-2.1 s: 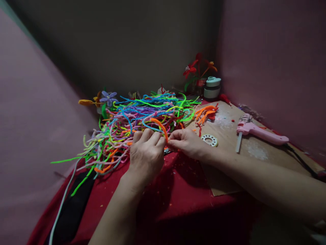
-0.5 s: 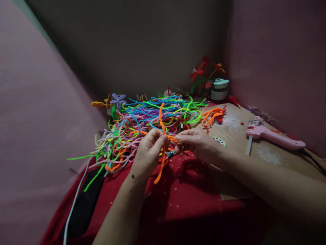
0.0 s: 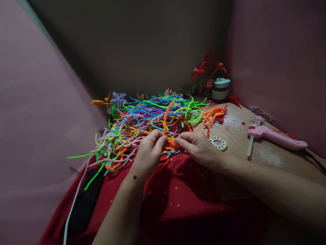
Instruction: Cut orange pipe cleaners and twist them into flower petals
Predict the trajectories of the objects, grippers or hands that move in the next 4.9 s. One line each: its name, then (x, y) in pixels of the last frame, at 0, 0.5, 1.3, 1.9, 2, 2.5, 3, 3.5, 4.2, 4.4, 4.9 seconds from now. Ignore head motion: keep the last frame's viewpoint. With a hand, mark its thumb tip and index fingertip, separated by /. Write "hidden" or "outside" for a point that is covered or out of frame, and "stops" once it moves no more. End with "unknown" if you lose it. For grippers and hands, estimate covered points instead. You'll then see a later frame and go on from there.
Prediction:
orange pipe cleaner petal: (170, 140) (176, 145) (175, 147) (177, 145) (176, 145) (174, 144) (174, 145) (176, 144) (183, 132) (182, 132) (180, 133)
left hand: (169, 138)/(167, 146) (174, 140)/(174, 148) (174, 139)/(173, 145) (175, 140)/(176, 141) (175, 138)/(174, 142) (176, 136)/(174, 144) (175, 136)/(173, 144) (176, 135)/(174, 139) (182, 147)/(188, 146) (180, 145)/(187, 144) (176, 141)/(179, 137)
right hand: (175, 141)/(174, 145) (177, 142)/(179, 148) (174, 145)/(177, 149) (171, 150)/(173, 154) (171, 150)/(174, 155) (173, 149)/(180, 160) (172, 147)/(173, 157) (173, 145)/(172, 149) (181, 136)/(181, 136) (182, 138)/(182, 138) (179, 141)/(178, 140)

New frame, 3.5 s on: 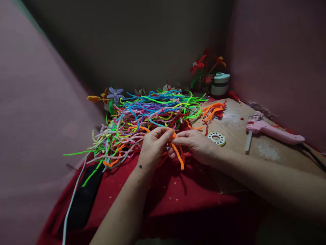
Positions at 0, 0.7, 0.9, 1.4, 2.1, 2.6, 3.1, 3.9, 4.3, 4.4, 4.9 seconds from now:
orange pipe cleaner petal: (174, 140) (182, 127) (180, 127) (179, 129) (178, 130) (175, 132) (179, 128) stops
left hand: (174, 131)/(173, 135) (181, 143)/(187, 141) (179, 141)/(185, 140) (174, 137)/(177, 133) (175, 140)/(174, 144) (174, 142)/(172, 145) (175, 141)/(179, 132) (178, 137)/(175, 139) (177, 139)/(176, 141) (175, 140)/(174, 139) (176, 142)/(177, 125)
right hand: (171, 141)/(170, 144) (179, 132)/(179, 132) (180, 133)/(181, 134) (178, 136)/(177, 135) (177, 138)/(180, 136) (176, 140)/(177, 139) (178, 136)/(179, 137) (177, 134)/(176, 135) (176, 135)/(176, 139) (175, 133)/(176, 137) (176, 135)/(178, 133)

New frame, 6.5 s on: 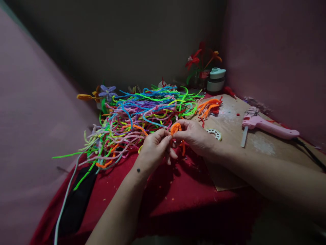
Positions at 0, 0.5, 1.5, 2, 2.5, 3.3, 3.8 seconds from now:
orange pipe cleaner petal: (176, 129) (177, 132) (163, 125) (167, 126) (168, 126) (168, 126) (173, 136)
left hand: (175, 137)/(174, 141) (176, 140)/(174, 142) (163, 134)/(161, 136) (168, 134)/(166, 138) (170, 135)/(168, 137) (172, 134)/(168, 135) (172, 142)/(169, 142)
right hand: (174, 138)/(173, 133) (174, 142)/(174, 137) (170, 128)/(171, 130) (171, 130)/(173, 134) (170, 131)/(173, 136) (169, 131)/(170, 131) (169, 134)/(170, 135)

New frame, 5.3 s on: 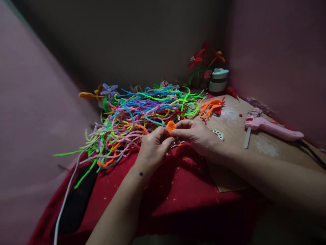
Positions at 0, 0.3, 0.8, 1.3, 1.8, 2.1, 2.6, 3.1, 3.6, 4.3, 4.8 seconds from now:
orange pipe cleaner petal: (171, 127) (171, 130) (170, 133) (171, 132) (171, 133) (169, 133) (170, 135) (171, 137) (169, 137) (173, 129) (177, 125)
left hand: (175, 138)/(173, 139) (174, 134)/(171, 132) (172, 133)/(172, 132) (176, 134)/(174, 136) (173, 133)/(172, 138) (171, 131)/(170, 136) (171, 133)/(171, 135) (173, 134)/(171, 137) (171, 133)/(169, 137) (175, 137)/(171, 141) (169, 134)/(170, 137)
right hand: (172, 132)/(174, 133) (172, 134)/(173, 136) (174, 137)/(173, 145) (174, 135)/(170, 135) (176, 137)/(178, 141) (172, 137)/(172, 141) (171, 144)/(176, 145) (172, 145)/(173, 151) (167, 144)/(176, 148) (170, 133)/(178, 140) (173, 127)/(182, 135)

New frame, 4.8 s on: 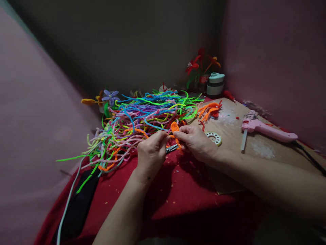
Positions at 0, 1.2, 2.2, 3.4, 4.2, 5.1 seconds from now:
orange pipe cleaner petal: (175, 129) (182, 122) (168, 136) (168, 142) (169, 155) (170, 149)
left hand: (168, 137)/(168, 141) (182, 143)/(178, 146) (166, 134)/(165, 135) (166, 142)/(164, 146) (170, 157)/(173, 151) (170, 144)/(171, 142)
right hand: (171, 131)/(180, 139) (177, 122)/(182, 131) (168, 141)/(172, 145) (165, 149)/(172, 153) (169, 162)/(175, 163) (168, 154)/(175, 154)

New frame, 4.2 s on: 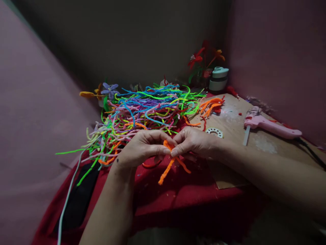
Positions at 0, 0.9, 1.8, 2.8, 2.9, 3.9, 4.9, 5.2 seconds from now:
orange pipe cleaner petal: (170, 150) (171, 143) (171, 143) (171, 134) (173, 131) (175, 127) (173, 130) (172, 130)
left hand: (172, 152)/(175, 145) (171, 139)/(172, 137) (172, 138)/(169, 137) (169, 130)/(168, 138) (172, 133)/(169, 138) (176, 133)/(174, 132) (172, 135)/(170, 134) (171, 136)/(169, 135)
right hand: (171, 157)/(176, 158) (169, 149)/(177, 149) (169, 148)/(174, 151) (169, 139)/(176, 144) (170, 138)/(175, 142) (175, 132)/(175, 133) (173, 135)/(172, 134) (172, 134)/(173, 135)

